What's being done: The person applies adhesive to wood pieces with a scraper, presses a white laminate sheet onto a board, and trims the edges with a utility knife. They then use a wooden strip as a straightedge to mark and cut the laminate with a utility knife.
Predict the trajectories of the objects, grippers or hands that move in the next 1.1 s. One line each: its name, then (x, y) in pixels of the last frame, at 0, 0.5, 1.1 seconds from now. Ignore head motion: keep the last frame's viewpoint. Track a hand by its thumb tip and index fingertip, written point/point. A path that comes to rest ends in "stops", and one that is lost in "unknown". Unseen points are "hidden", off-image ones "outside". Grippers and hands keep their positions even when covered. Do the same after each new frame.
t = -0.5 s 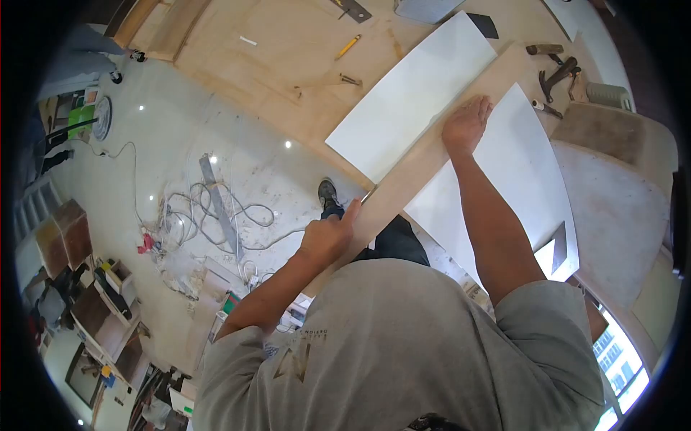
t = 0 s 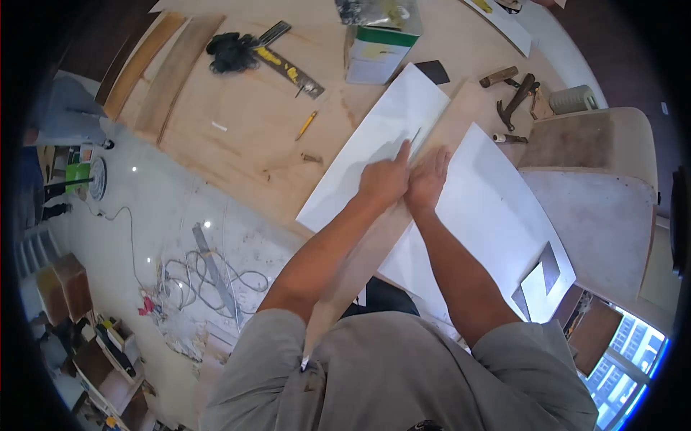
utility knife: (413, 140) (450, 101) (447, 103)
left hand: (405, 170)/(403, 142) (443, 120)/(441, 103) (439, 121)/(439, 105)

